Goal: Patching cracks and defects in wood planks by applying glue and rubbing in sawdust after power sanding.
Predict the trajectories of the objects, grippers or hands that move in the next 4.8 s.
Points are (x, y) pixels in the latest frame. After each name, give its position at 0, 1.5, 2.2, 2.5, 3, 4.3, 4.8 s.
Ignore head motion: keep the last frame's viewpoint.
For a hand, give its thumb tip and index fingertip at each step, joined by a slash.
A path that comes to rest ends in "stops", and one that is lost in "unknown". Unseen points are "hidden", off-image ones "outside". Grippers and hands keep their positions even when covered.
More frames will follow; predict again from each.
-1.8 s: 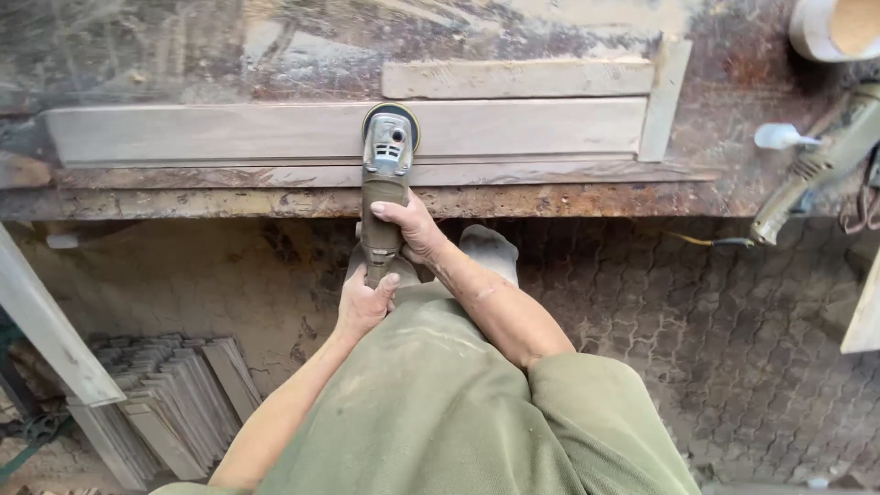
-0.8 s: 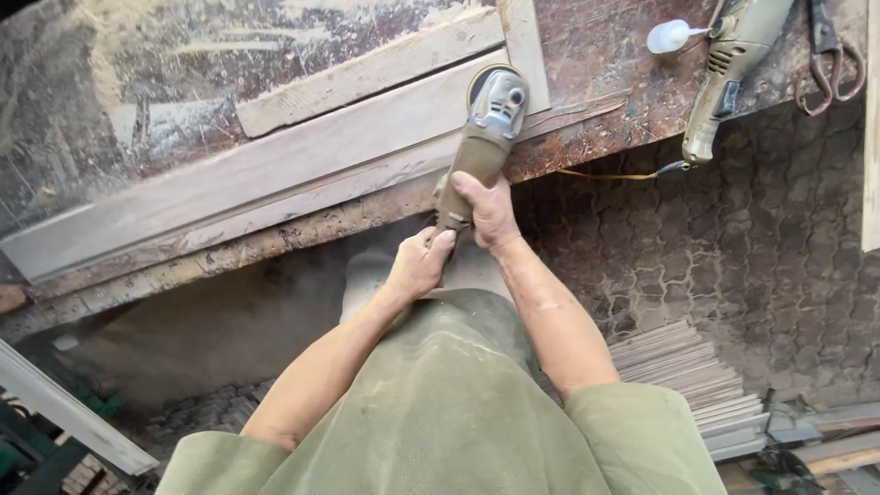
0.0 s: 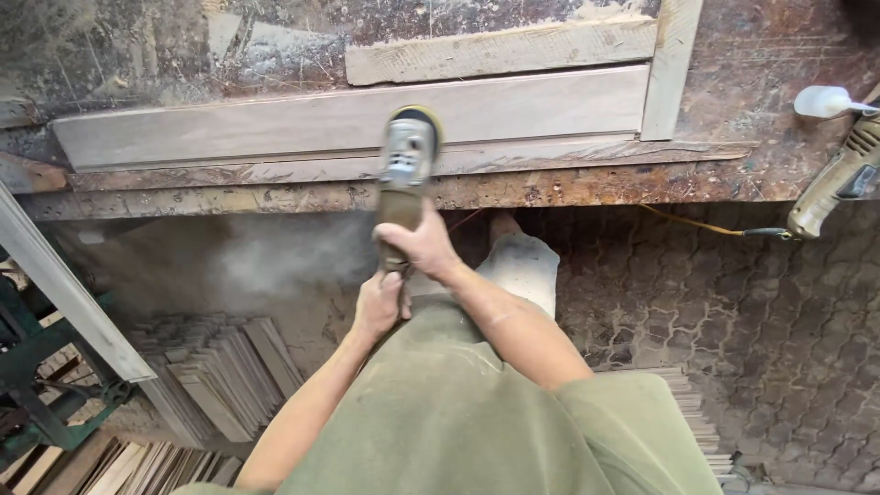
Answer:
angle grinder with yellow-rimmed sanding pad: (403, 186) (46, 190) (487, 148) (547, 160) (171, 188) (107, 202) (196, 205)
left hand: (395, 273)/(403, 292) (82, 258)/(124, 284) (424, 227)/(431, 236) (473, 237)/(475, 239) (208, 260)/(230, 278) (149, 274)/(177, 306) (228, 286)/(250, 308)
right hand: (373, 233)/(393, 205) (37, 228)/(58, 210) (499, 152)/(493, 145) (571, 160)/(552, 146) (140, 224)/(155, 208) (86, 248)/(100, 227) (165, 250)/(185, 230)

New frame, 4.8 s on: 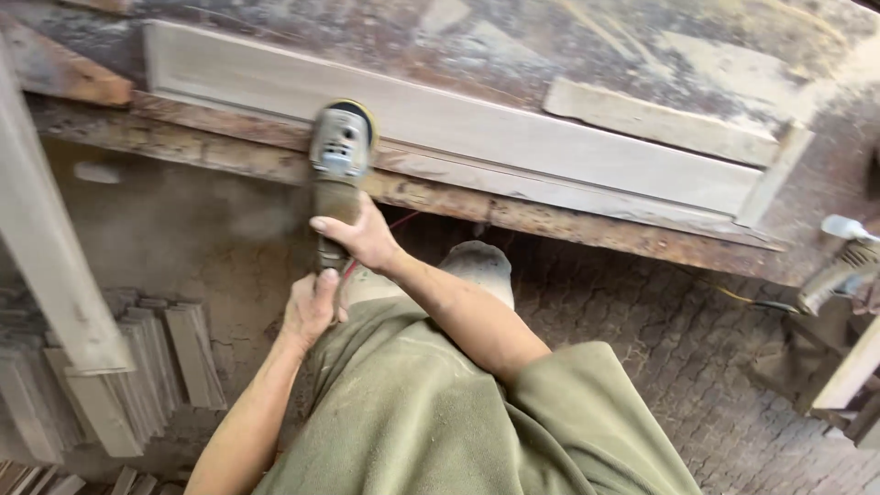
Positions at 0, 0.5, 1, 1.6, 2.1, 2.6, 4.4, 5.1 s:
angle grinder with yellow-rimmed sanding pad: (337, 179) (719, 237) (465, 167) (266, 181) (655, 244) (723, 279) hidden (623, 340)
long pale grooved wood plank: (454, 133) (454, 133) (454, 133) (454, 133) (454, 133) (454, 133) outside hidden
left hand: (345, 275)/(343, 302) (685, 289)/(639, 285) (430, 241)/(421, 261) (289, 266)/(315, 306) (607, 317)/(582, 305) (620, 371)/(609, 327) outside (502, 206)/(483, 179)
right hand: (311, 224)/(325, 204) (698, 232)/(687, 222) (429, 193)/(433, 188) (249, 228)/(253, 210) (630, 263)/(626, 248) (699, 308)/(690, 270) unknown

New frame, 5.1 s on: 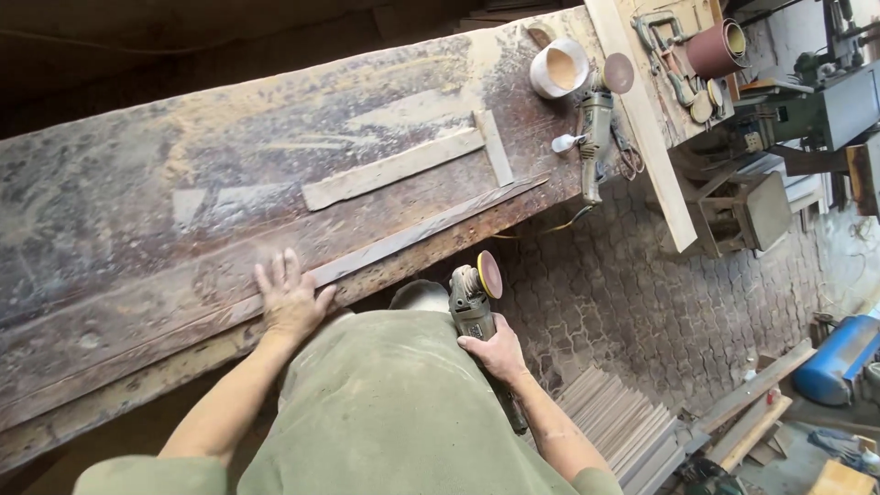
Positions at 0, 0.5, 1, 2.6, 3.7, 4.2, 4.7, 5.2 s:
angle grinder with yellow-rimmed sanding pad: (474, 313) (529, 153) stops
long pale grooved wood plank: (637, 110) (637, 110) (637, 110) (363, 69) (262, 250) (291, 251) (265, 257) (265, 257)
left hand: (332, 289)/(307, 281) (356, 272)/(317, 271) (384, 294)/(344, 305) (260, 344)/(242, 350) (194, 279)/(189, 261) (258, 299)/(226, 270) outside outside
right hand: (464, 341)/(481, 319) (524, 186)/(537, 167) (645, 159)/(649, 145) (518, 253)/(512, 198) (406, 217)/(375, 188) (409, 215)/(394, 180) (361, 241)/(371, 222) (282, 319)/(313, 283)

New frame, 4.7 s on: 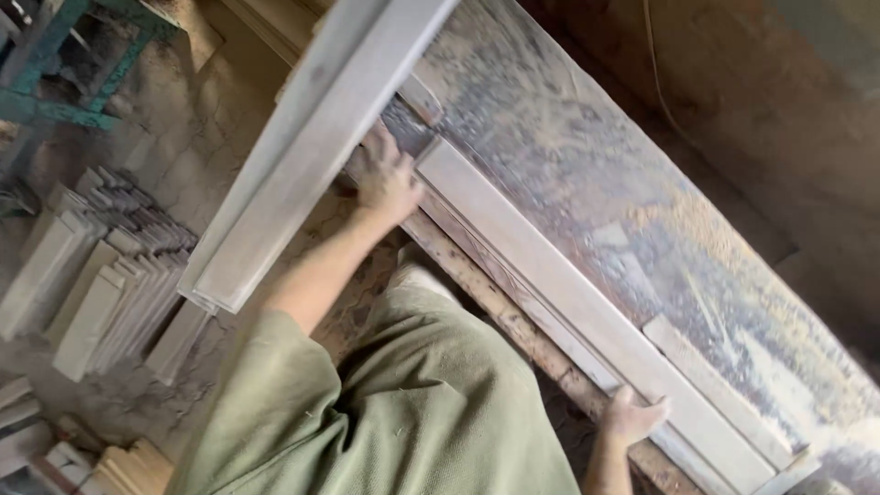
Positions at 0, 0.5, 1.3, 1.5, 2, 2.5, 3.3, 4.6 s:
angle grinder with yellow-rimmed sanding pad: outside outside outside outside outside outside (623, 401) (692, 479)
long pale grooved wood plank: (337, 131) (397, 7) (324, 92) (237, 227) stops
left hand: (416, 181)/(401, 148) (337, 140)/(317, 106) (332, 127)/(314, 109) (334, 139)/(310, 149) (450, 253)/(430, 245) (533, 436)/(522, 418) (547, 455)/(542, 413) outside
right hand: (628, 389)/(654, 395) (537, 348)/(575, 361) (497, 393)/(511, 404) (485, 400)/(496, 403) outside outside (614, 410)/(622, 401) (675, 480)/(671, 467)

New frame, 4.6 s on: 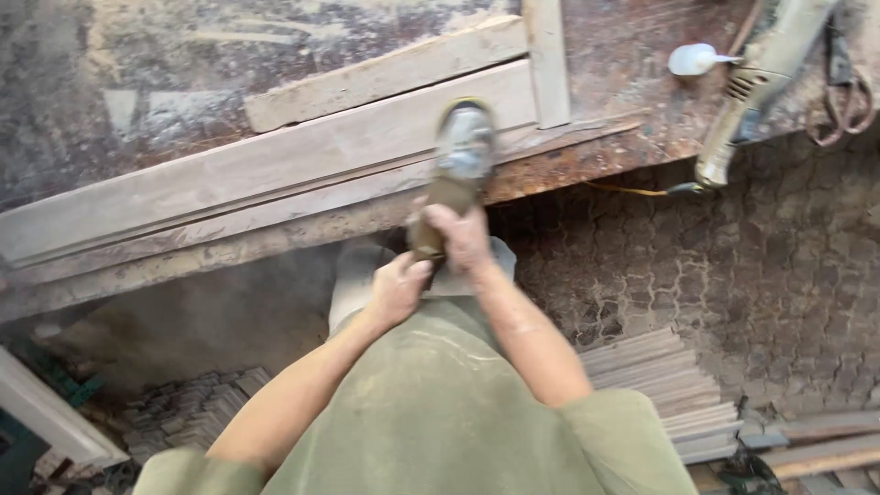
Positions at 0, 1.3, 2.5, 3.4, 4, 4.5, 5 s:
angle grinder with yellow-rimmed sanding pad: (455, 179) (329, 178) (249, 211) (163, 242) (114, 270) (210, 246) (41, 294)
left hand: (430, 270)/(423, 274) (308, 257)/(326, 262) (242, 286)/(259, 301) (176, 313)/(207, 321) (157, 330)/(186, 348) (194, 323)/(226, 329) (84, 352)/(132, 369)
right hand: (419, 209)/(434, 192) (318, 192)/(324, 183) (248, 230)/(258, 222) (136, 278)/(144, 259) (74, 311)/(88, 287) (209, 267)/(216, 255) (27, 335)/(44, 313)

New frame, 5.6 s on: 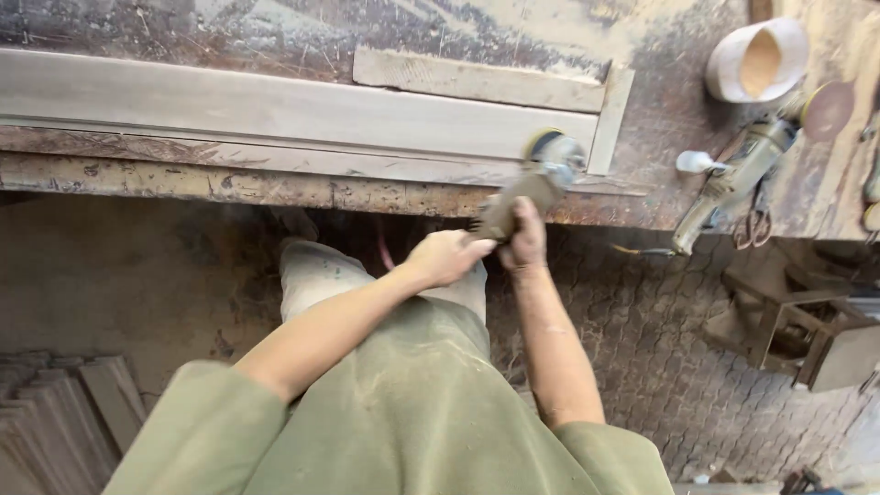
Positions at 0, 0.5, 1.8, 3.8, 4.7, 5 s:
angle grinder with yellow-rimmed sanding pad: (529, 193) (293, 152) (623, 271) hidden hidden hidden
left hand: (486, 246)/(465, 259) (279, 234)/(288, 253) (542, 324)/(532, 301) (416, 310)/(408, 308) (367, 405)/(369, 396) (298, 363)/(302, 353)
right hand: (516, 199)/(505, 196) (281, 175)/(283, 166) (598, 276)/(604, 260) (704, 261)/(703, 254) (318, 105)/(338, 71) (307, 74)/(352, 58)

